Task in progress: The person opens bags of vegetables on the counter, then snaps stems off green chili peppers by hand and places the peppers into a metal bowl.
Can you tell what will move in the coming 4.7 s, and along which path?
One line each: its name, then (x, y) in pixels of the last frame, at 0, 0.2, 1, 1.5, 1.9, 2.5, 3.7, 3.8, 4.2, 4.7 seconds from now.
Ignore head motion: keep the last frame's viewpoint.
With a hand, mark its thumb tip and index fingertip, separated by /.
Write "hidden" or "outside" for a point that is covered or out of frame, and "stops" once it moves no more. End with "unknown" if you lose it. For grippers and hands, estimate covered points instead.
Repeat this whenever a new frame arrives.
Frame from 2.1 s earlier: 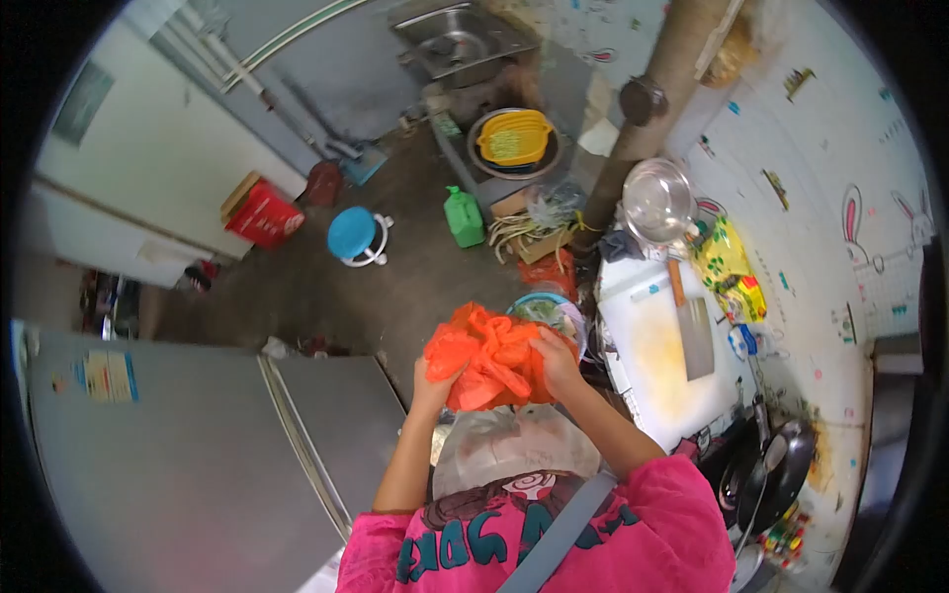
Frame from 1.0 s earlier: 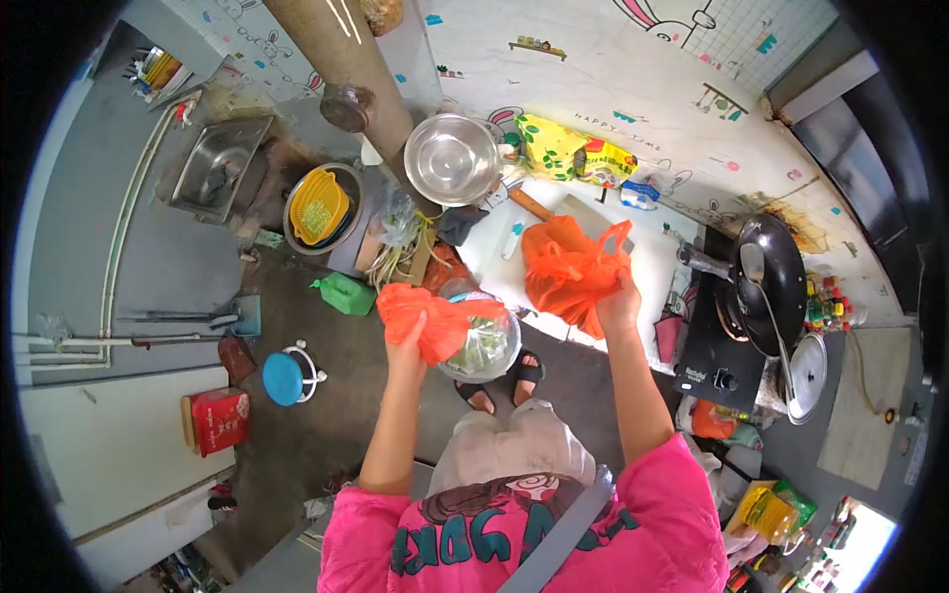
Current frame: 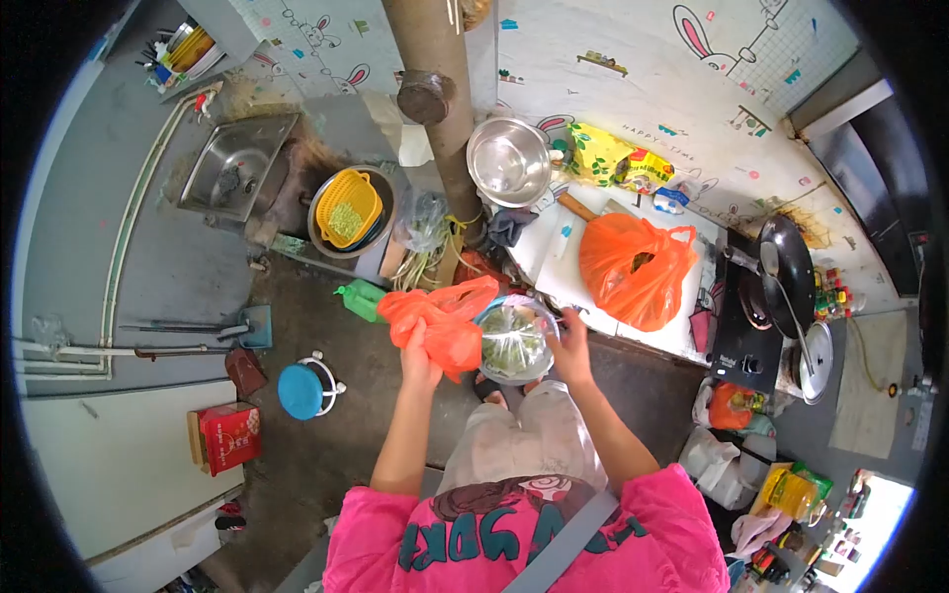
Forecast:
small orange plastic bag: (440, 326) (437, 328) (425, 324) (452, 311) (514, 307) (656, 317) (704, 298) (698, 294) (705, 278) (701, 268)
left hand: (418, 319)/(425, 307) (406, 322)/(422, 310) (398, 318)/(413, 304) (427, 304)/(440, 293) (511, 297)/(514, 285) (693, 324)/(690, 324) (727, 208)/(719, 200) (712, 211)/(706, 200) (642, 252)/(637, 235) (591, 238)/(591, 228)
right hand: (546, 336)/(567, 310) (500, 352)/(506, 330) (458, 378)/(469, 343) (476, 373)/(486, 337) (543, 344)/(591, 288) (679, 336)/(693, 303) (735, 294)/(740, 277) (730, 290)/(731, 273) (704, 270)/(725, 253) (678, 274)/(680, 262)

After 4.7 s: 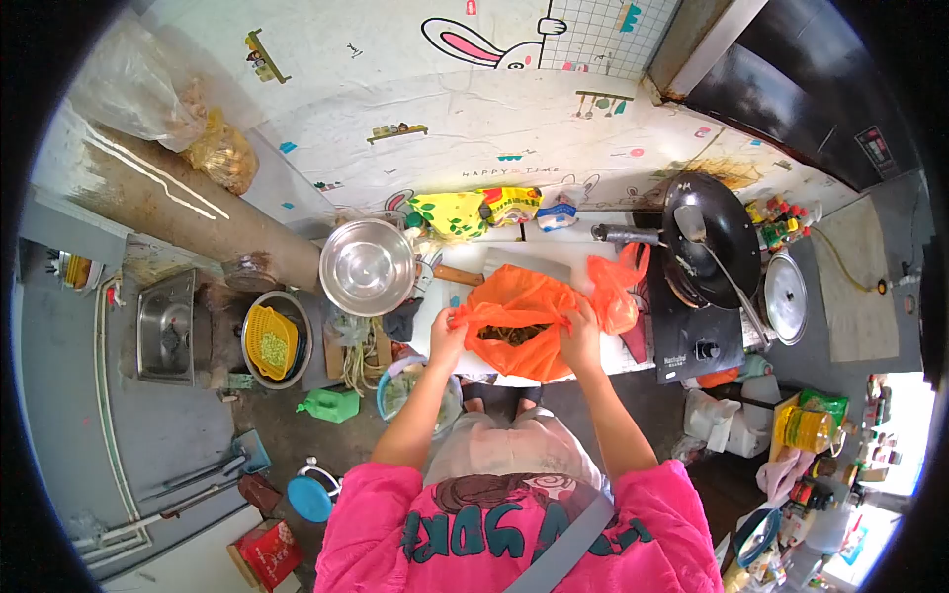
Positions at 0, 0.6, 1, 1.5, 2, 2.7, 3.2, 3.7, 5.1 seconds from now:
round metal bowl: (366, 267) (366, 267) (366, 267) (366, 267) (366, 267) (366, 267) (366, 267) (366, 267) (408, 330)
left hand: (465, 321)/(462, 310) (514, 360)/(529, 345) (509, 320)/(496, 290) (491, 331)/(503, 289) (494, 343)/(507, 285) (506, 335)/(522, 289) (487, 324)/(502, 284) (442, 319)/(435, 309) (399, 372)/(404, 367)
right hand: (566, 326)/(565, 312) (583, 343)/(586, 336) (600, 354)/(594, 350) (560, 347)/(576, 317) (585, 314)/(571, 311) (562, 349)/(563, 300) (579, 349)/(577, 302) (539, 374)/(547, 321) unknown

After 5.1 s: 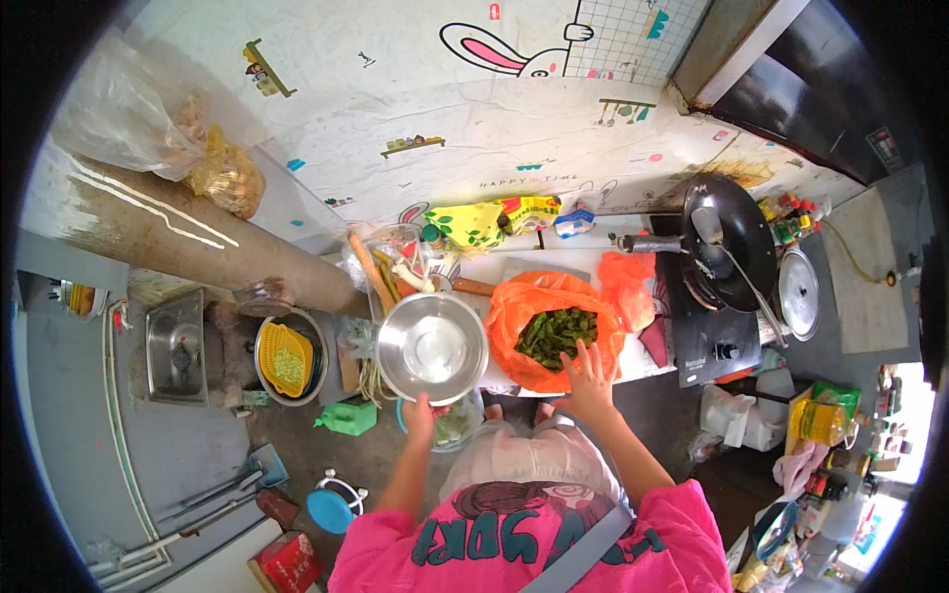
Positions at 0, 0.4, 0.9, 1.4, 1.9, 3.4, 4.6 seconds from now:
large orange plastic bag of peppers: (555, 329) (555, 329) (555, 329) (556, 330) (572, 323) (581, 324) (581, 324)
round metal bowl: (432, 348) (456, 372) (451, 354) (457, 353) (475, 348) (469, 327) (469, 327)
left hand: (424, 391)/(429, 385) (445, 408)/(452, 404) (440, 387)/(445, 385) (445, 388)/(450, 385) (462, 384)/(467, 382) (559, 396)/(568, 366) (423, 428)/(422, 410)

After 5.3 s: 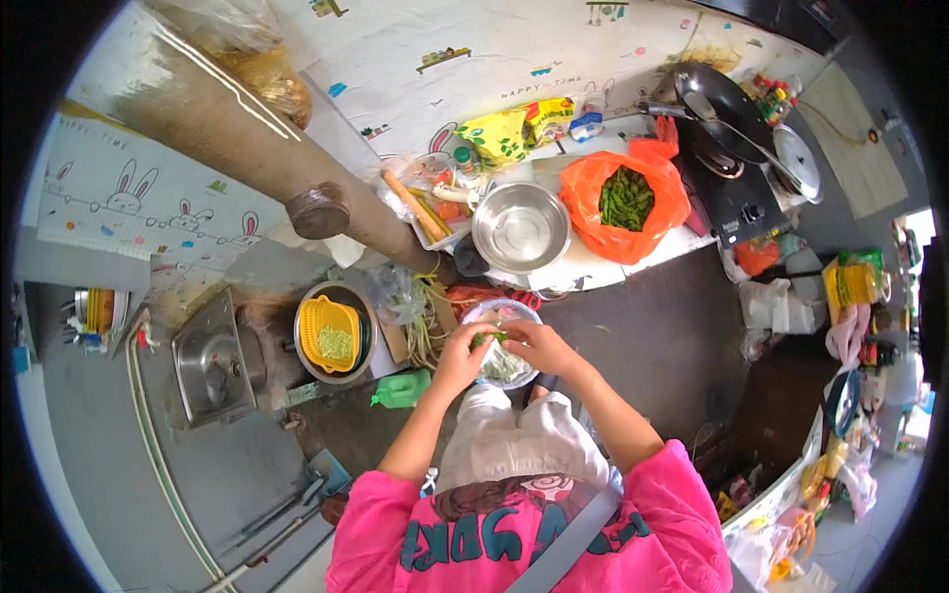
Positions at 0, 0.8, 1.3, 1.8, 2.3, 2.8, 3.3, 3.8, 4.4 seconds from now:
handful of green chili peppers: (486, 339) (498, 382) (535, 386) (552, 391) (547, 393) (567, 389) (622, 381) (653, 341) (650, 293)
left hand: (490, 338)/(491, 323) (502, 392)/(506, 375) (545, 383)/(543, 387) (565, 384)/(564, 388) (558, 388)/(556, 389) (579, 388)/(579, 385) (632, 380)/(633, 382) (675, 326)/(675, 334) (666, 280)/(665, 285)
right hand: (506, 344)/(502, 328) (512, 389)/(513, 391) (555, 383)/(556, 383) (574, 382)/(576, 385) (569, 385)/(571, 387) (590, 384)/(593, 388) (645, 381)/(638, 374) (680, 328)/(682, 338) (684, 301)/(678, 303)

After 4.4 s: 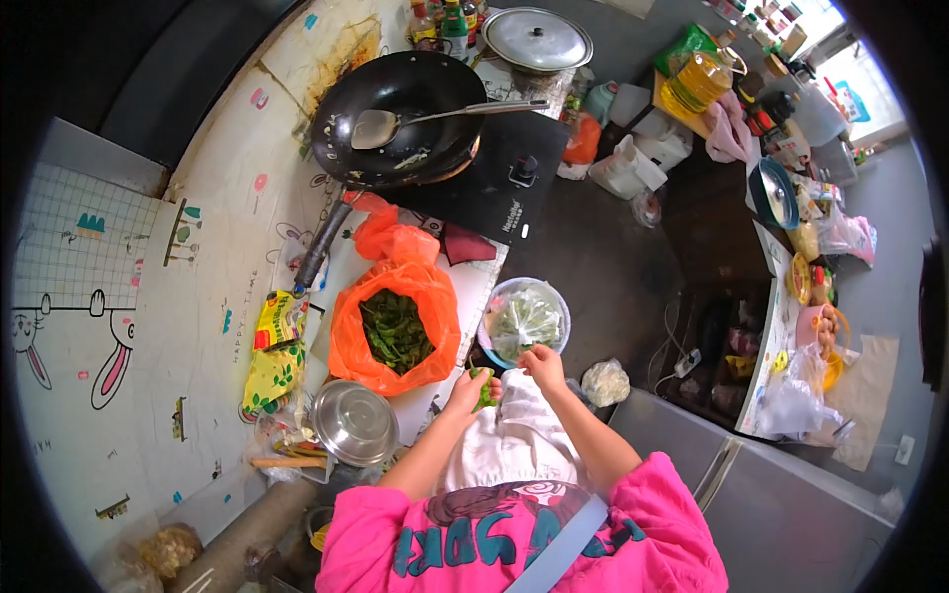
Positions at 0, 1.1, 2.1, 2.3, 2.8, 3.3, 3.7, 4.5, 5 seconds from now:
handful of green chili peppers: (485, 390) (477, 390) (512, 374) (525, 362) (506, 365) (399, 424) (360, 415) stops
left hand: (486, 369)/(490, 372) (477, 382)/(486, 375) (513, 351)/(523, 364) (522, 342)/(535, 346) (473, 353)/(503, 342) (367, 432)/(384, 412) (343, 423)/(333, 420) (386, 344)/(386, 336) (390, 339)/(389, 334)
right hand: (525, 351)/(521, 358) (474, 366)/(473, 371) (516, 342)/(513, 339) (538, 330)/(534, 327) (537, 316)/(544, 289) (407, 394)/(399, 397) (376, 409)/(375, 405) (431, 378)/(429, 372) (444, 380)/(440, 373)

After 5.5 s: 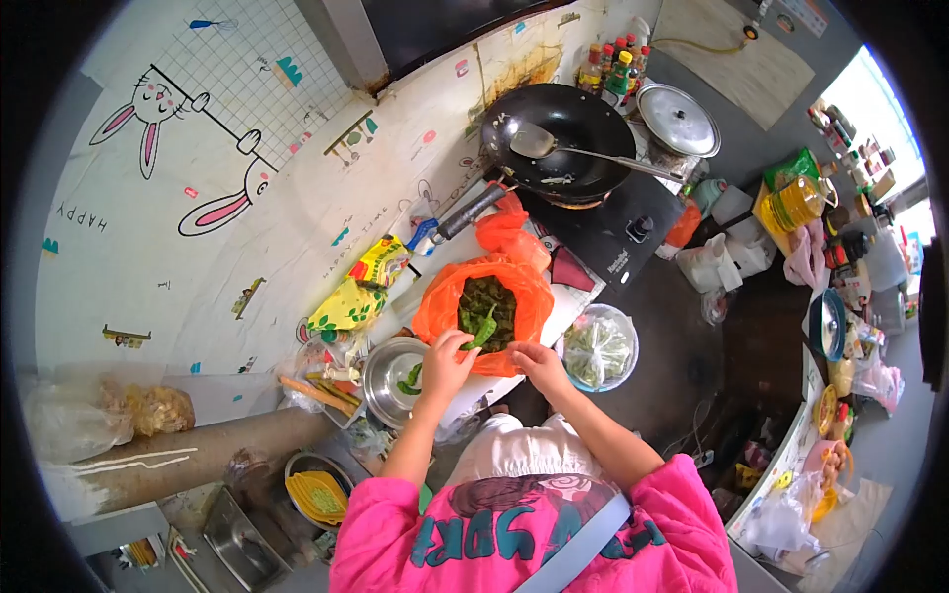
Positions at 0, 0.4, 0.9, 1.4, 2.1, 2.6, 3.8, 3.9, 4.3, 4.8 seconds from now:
handful of green chili peppers: (480, 332) (500, 337) (518, 343) (592, 340) (609, 348) hidden hidden hidden hidden hidden
handful of green chili peppers: hidden hidden hidden hidden hidden hidden (476, 324) (481, 328) (494, 332) (508, 344)
left hand: (477, 349)/(469, 337) (494, 367)/(495, 349) (484, 346)/(482, 337) (561, 348)/(566, 343) (586, 382)/(589, 367) (519, 344)/(517, 333) (464, 320)/(463, 316) (469, 325)/(466, 323) (489, 343)/(486, 329) (500, 347)/(497, 333)
right hand: (515, 354)/(510, 349) (511, 334)/(503, 318) (535, 332)/(522, 320) (602, 340)/(595, 324) (621, 341)/(626, 346) (569, 331)/(574, 314) (516, 357)/(520, 323) (503, 357)/(511, 314) (506, 347)/(490, 335) (521, 351)/(504, 351)

